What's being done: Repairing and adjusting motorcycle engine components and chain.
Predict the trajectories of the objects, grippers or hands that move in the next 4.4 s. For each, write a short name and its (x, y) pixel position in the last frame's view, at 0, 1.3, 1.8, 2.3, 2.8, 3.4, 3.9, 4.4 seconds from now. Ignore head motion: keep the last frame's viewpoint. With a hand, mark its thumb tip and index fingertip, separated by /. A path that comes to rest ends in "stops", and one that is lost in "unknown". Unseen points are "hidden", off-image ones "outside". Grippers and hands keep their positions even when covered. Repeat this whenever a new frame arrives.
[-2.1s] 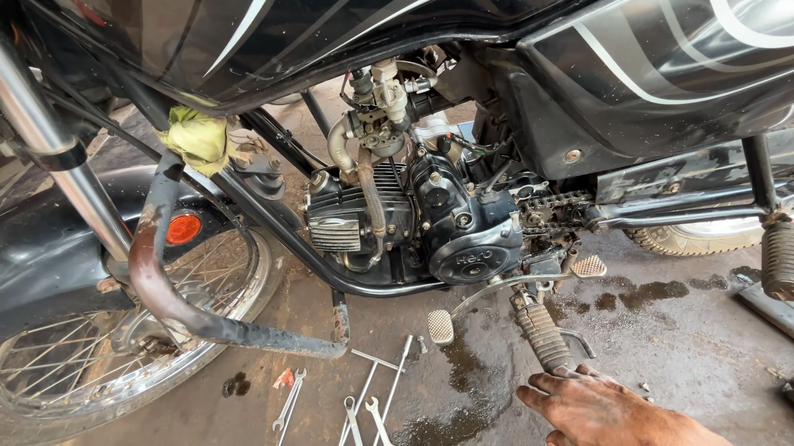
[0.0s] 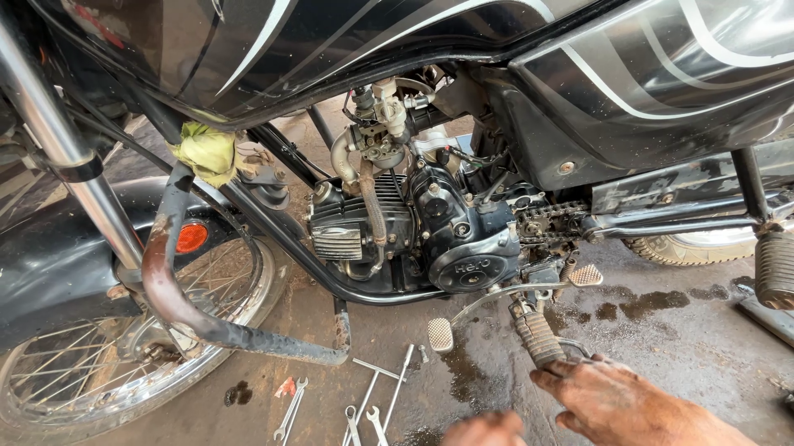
left hand: (508, 433)/(500, 415) (451, 397)/(426, 343) (450, 396)/(425, 341) (451, 372)/(425, 331) (445, 343)/(420, 321) (379, 409)/(373, 402) outside outside
right hand: (561, 421)/(534, 375) (581, 311)/(598, 258) (575, 291)/(597, 265) (576, 285)/(592, 269) (574, 280)/(592, 260) (563, 294)/(571, 267) (554, 316)/(556, 286) (558, 319)/(559, 285)

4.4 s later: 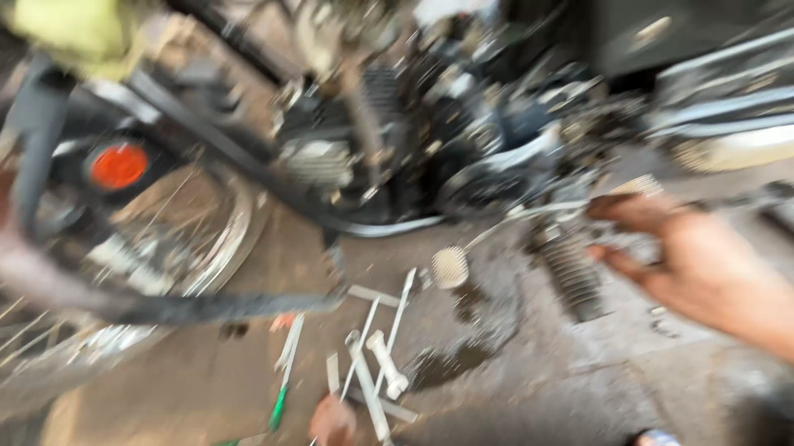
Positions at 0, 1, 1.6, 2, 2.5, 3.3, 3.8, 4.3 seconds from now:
long screwdriver with dark handle: outside outside outside outside outside (590, 350) (528, 367) (510, 358)
left hand: (360, 382)/(352, 376) (662, 170)/(672, 166) (701, 140)/(709, 143) (695, 130)/(707, 139) (695, 167)/(705, 167) (530, 328)/(537, 335) (553, 380)/(531, 383) (590, 385)/(578, 353)
right hand: (598, 251)/(600, 207) (743, 304)/(697, 308) (754, 288)/(724, 282) (760, 274)/(719, 294) (745, 279)/(700, 278) (607, 341)/(607, 364) (536, 365)/(540, 378) unknown

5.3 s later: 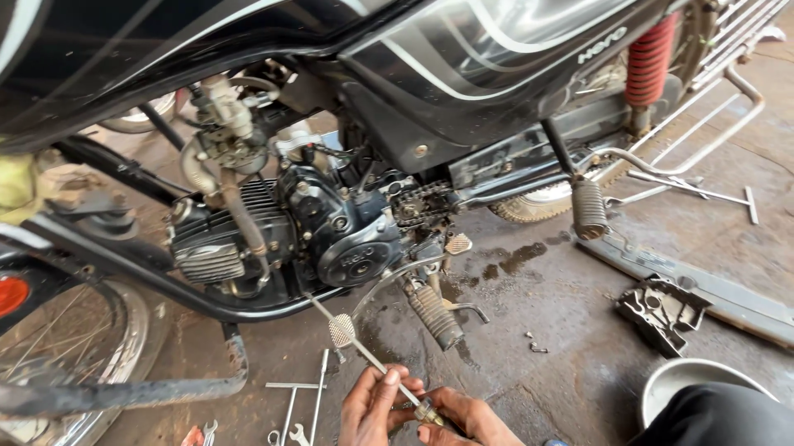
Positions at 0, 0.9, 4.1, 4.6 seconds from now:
long screwdriver with dark handle: (395, 382) (424, 357) (474, 309) (393, 392)
left hand: (390, 371)/(404, 376) (398, 382)/(403, 381) (417, 385)/(416, 382) (392, 378)/(414, 383)
right hand: (423, 426)/(422, 416) (451, 389)/(443, 386) (489, 337)/(489, 340) (466, 429)/(442, 413)

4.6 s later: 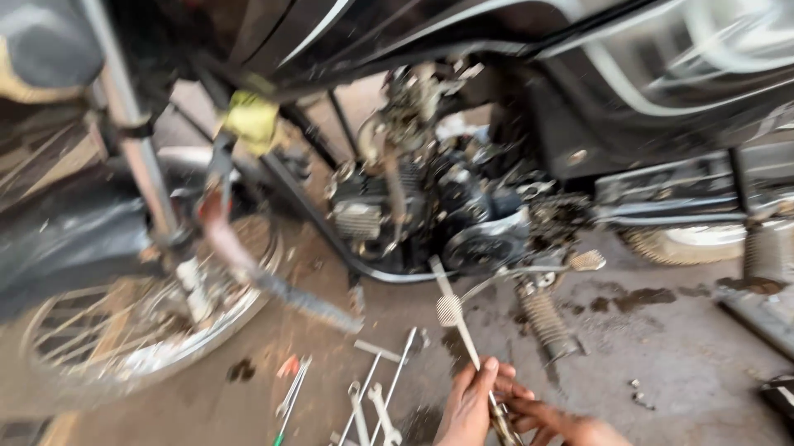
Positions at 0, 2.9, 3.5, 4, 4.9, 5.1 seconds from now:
left hand: (489, 358)/(507, 372) (400, 335)/(395, 328) (426, 317)/(409, 325) (445, 335)/(430, 337) (439, 341)/(423, 348) (445, 341)/(431, 336)
right hand: (544, 439)/(521, 415) (564, 421)/(563, 383) (567, 417)/(559, 383) (621, 275)/(623, 250) (604, 246)/(593, 249) (599, 243)/(590, 246)

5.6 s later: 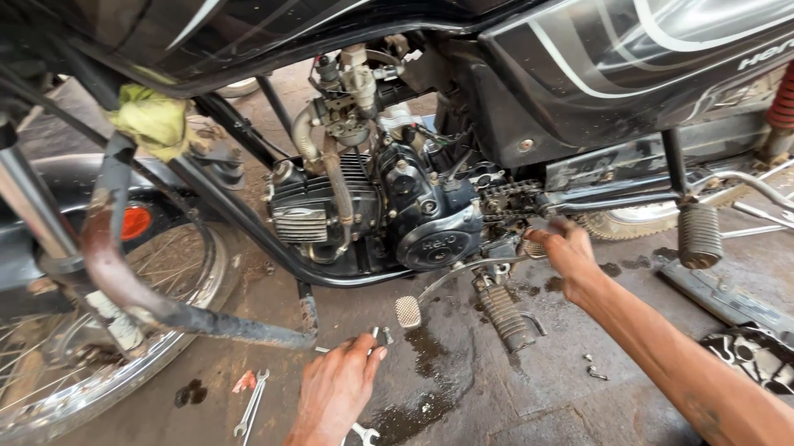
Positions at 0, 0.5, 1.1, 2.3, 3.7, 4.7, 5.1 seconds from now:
left hand: (380, 350)/(367, 348) (424, 331)/(456, 317) (476, 351)/(466, 317) (442, 309)/(449, 303) (430, 332)/(440, 341) (402, 296)/(396, 286) (337, 186)/(321, 191)
right hand: (529, 236)/(546, 223) (437, 328)/(424, 301) (464, 278)/(448, 290) outside/(353, 432) (479, 301)/(481, 252) (537, 261)/(545, 230) (525, 269)/(528, 233)

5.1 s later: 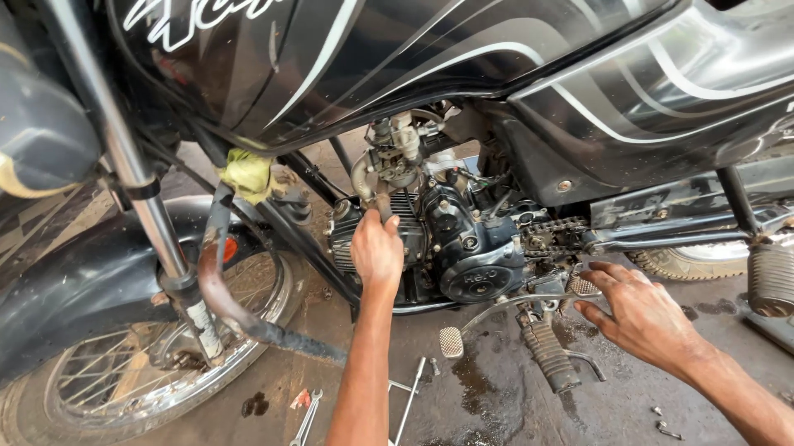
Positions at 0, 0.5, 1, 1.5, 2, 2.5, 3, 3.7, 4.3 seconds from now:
left hand: (397, 219)/(383, 223) (405, 210)/(388, 211) (394, 201)/(381, 192) (379, 168)/(371, 157) (381, 152)/(379, 151) (381, 159)/(374, 138) (386, 171)/(373, 140) (365, 177)/(365, 131) (368, 177)/(367, 166)

